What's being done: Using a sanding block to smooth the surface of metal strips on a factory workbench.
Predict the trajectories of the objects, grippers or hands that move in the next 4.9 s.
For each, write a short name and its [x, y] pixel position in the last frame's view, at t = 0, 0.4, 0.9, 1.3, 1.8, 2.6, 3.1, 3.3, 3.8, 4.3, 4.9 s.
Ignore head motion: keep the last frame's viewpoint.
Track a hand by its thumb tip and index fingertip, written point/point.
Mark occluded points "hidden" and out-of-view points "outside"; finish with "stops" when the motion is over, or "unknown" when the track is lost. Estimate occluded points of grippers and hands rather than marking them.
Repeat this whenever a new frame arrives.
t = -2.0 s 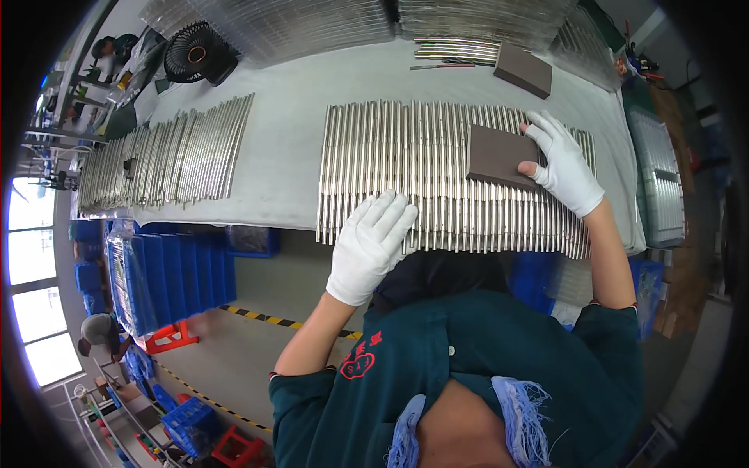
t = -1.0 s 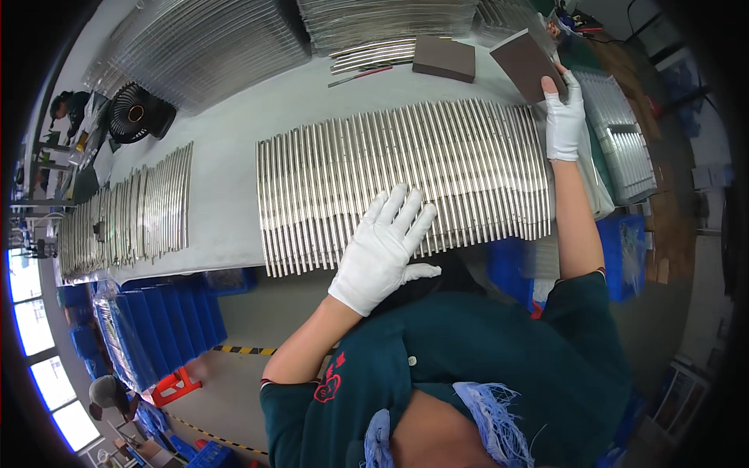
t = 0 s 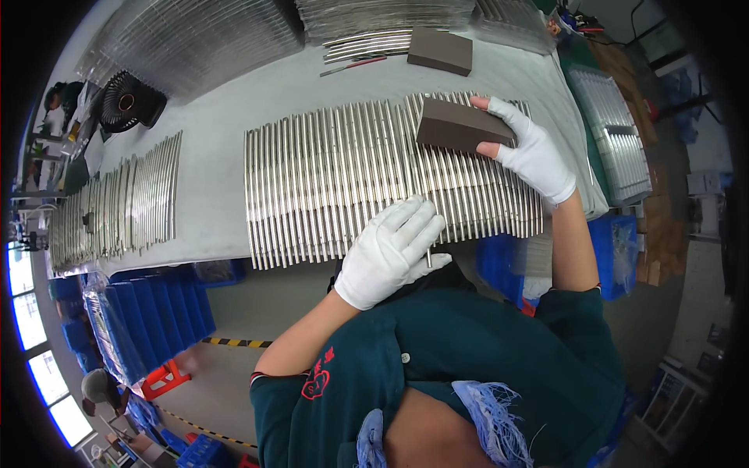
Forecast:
brown sanding block: [463, 126] [429, 153] [446, 146] [514, 86] [540, 77] [463, 145] [457, 146] [494, 142] [448, 169] [500, 166] [448, 169]
left hand: [437, 260]/[439, 216] [441, 265]/[440, 222] [444, 263]/[439, 222] [444, 261]/[439, 218] [443, 256]/[441, 203] [453, 252]/[457, 217] stops
right hand: [479, 146]/[473, 98] [449, 172]/[427, 128] [467, 162]/[446, 121] [524, 110]/[535, 70] [541, 93]/[565, 73] [479, 163]/[463, 121] [475, 164]/[457, 124] [515, 161]/[498, 117] [474, 184]/[455, 145] [518, 182]/[502, 140] [475, 183]/[454, 140]

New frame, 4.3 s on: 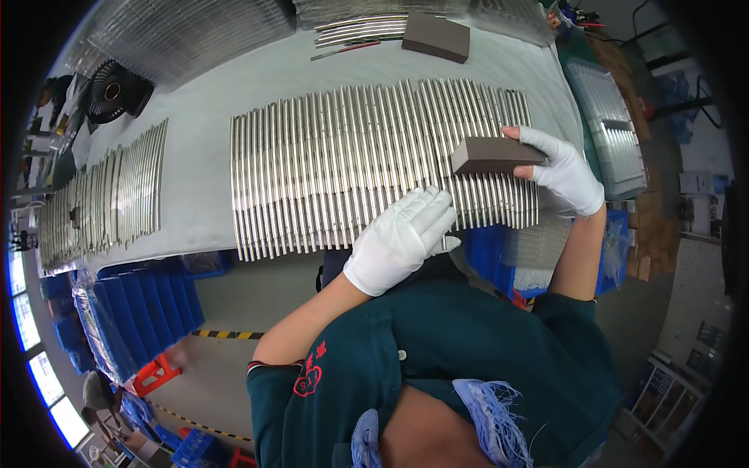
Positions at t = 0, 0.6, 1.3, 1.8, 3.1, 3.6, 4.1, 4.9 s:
brown sanding block: [496, 156] [443, 157] [553, 70] [563, 74] [569, 43] [551, 44] stops
left hand: [450, 244]/[450, 209] [448, 244]/[451, 210] [450, 257]/[454, 199] [444, 233]/[449, 196] [304, 260]/[255, 202] [304, 261]/[269, 194] [316, 263]/[276, 195] [305, 265]/[261, 202]
right hand: [514, 173]/[499, 129] [471, 172]/[451, 127] [549, 88]/[581, 73] [556, 90]/[589, 79] [570, 54]/[581, 52] [551, 54]/[573, 48] stops

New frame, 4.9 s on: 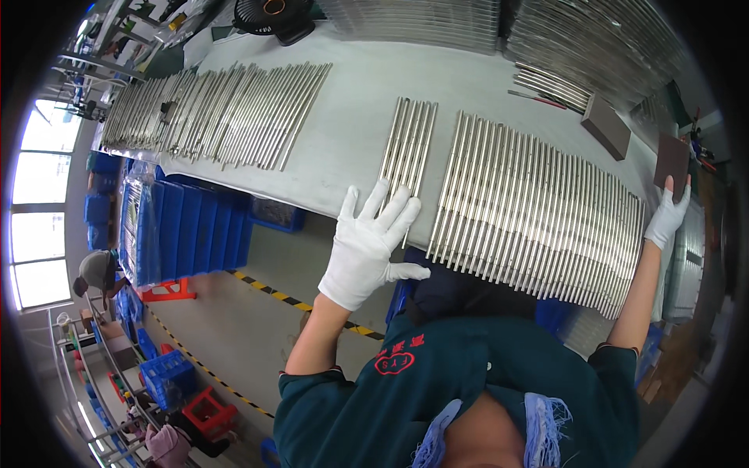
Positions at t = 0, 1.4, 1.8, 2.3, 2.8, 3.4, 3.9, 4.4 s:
row of shiny metal strips: [527, 208] [530, 211] [527, 213] [529, 211] [514, 209] stops
left hand: [425, 274]/[413, 198] [457, 290]/[467, 222] [441, 282]/[439, 210] [463, 304]/[477, 236] [469, 296]/[484, 224] [460, 297]/[482, 229] [482, 309]/[509, 244] [467, 297]/[488, 235]

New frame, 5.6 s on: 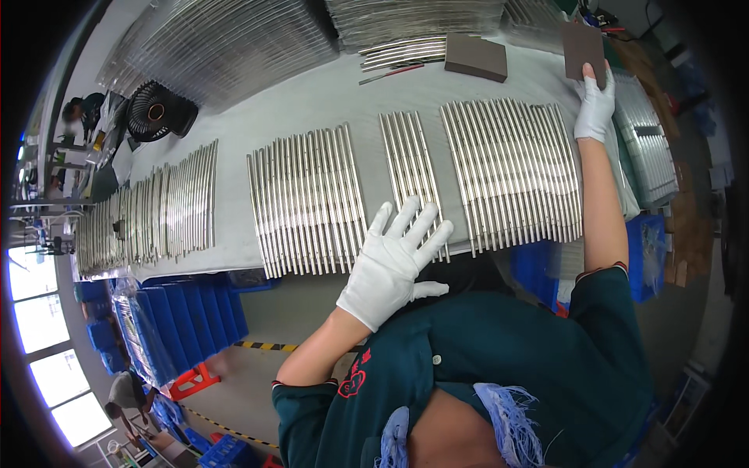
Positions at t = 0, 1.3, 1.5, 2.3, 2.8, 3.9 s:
row of shiny metal strips: [412, 181] [445, 181] [435, 180] [445, 176] [402, 186] [426, 179]
left hand: [441, 289]/[444, 219] [475, 286]/[494, 223] [449, 289]/[459, 224] [476, 282]/[497, 223] [463, 279]/[471, 214] [513, 280]/[539, 218]
right hand: [586, 62]/[600, 60] [577, 58]/[589, 54] [576, 59]/[589, 54] [580, 59]/[591, 55] [581, 60]/[591, 56] [579, 58]/[584, 54]

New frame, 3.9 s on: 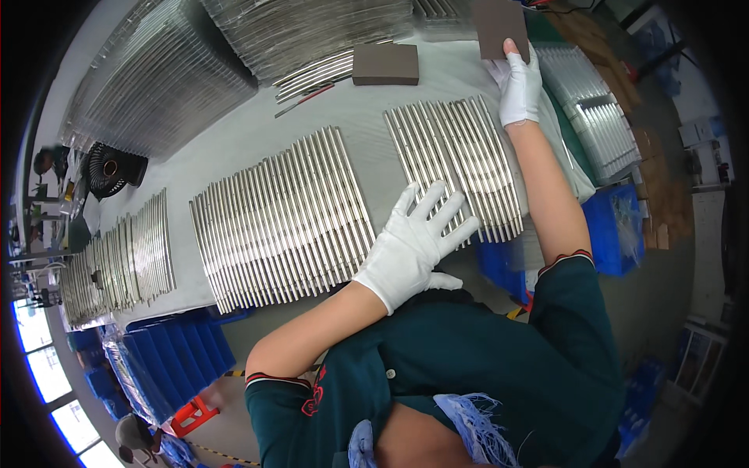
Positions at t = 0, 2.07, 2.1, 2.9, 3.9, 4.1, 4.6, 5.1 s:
brown sanding block: [501, 28] [502, 33] [500, 33] [446, 63] [447, 61] [422, 64] [342, 99] [438, 73]
row of shiny metal strips: [345, 201] [348, 194] [347, 194] [354, 202] [353, 204] [352, 205] [328, 213] [316, 216]
left hand: [457, 285]/[474, 218] [446, 231]/[421, 150] [455, 237]/[435, 154] [496, 291]/[526, 239] [496, 290]/[527, 251] [480, 294]/[510, 255] [402, 286]/[394, 222] [456, 279]/[467, 221]
right hand: [503, 39]/[514, 34] [506, 39]/[511, 33] [506, 39]/[511, 33] [464, 63]/[441, 79] [468, 60]/[443, 76] [444, 62]/[418, 80] [367, 82]/[340, 112] [446, 72]/[426, 92]

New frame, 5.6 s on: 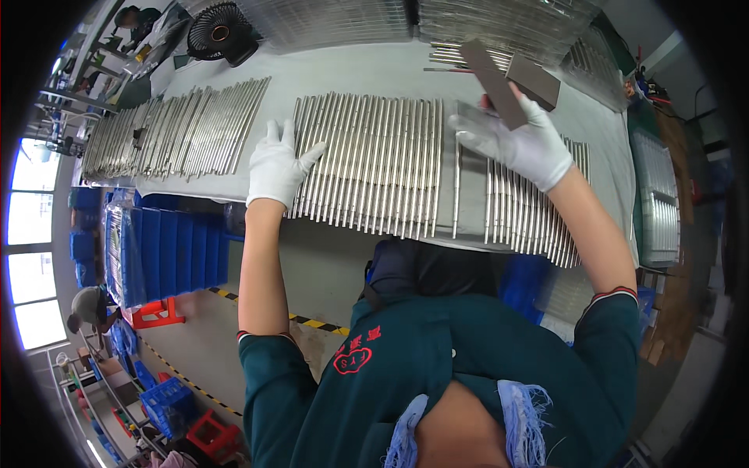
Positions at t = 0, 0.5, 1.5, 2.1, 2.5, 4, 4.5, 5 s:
brown sanding block: [494, 83] [429, 101] [571, 120] [637, 118] [634, 117] [643, 125] [637, 118] [635, 113]
row of shiny metal strips: [415, 170] [439, 174] [463, 174] [456, 180] stops
left hand: [324, 145]/[284, 122] [335, 132]/[304, 115] [369, 144]/[334, 121] [422, 115]/[417, 78] [373, 110]/[362, 72] [419, 125]/[414, 82] [462, 141]/[461, 92] [433, 132]/[432, 84]
right hand: [519, 85]/[476, 94] [457, 92]/[414, 108] [594, 127]/[573, 117] [650, 138]/[642, 131] [646, 134]/[642, 132] [651, 143]/[646, 134] [649, 138]/[641, 130] [645, 133]/[638, 125]

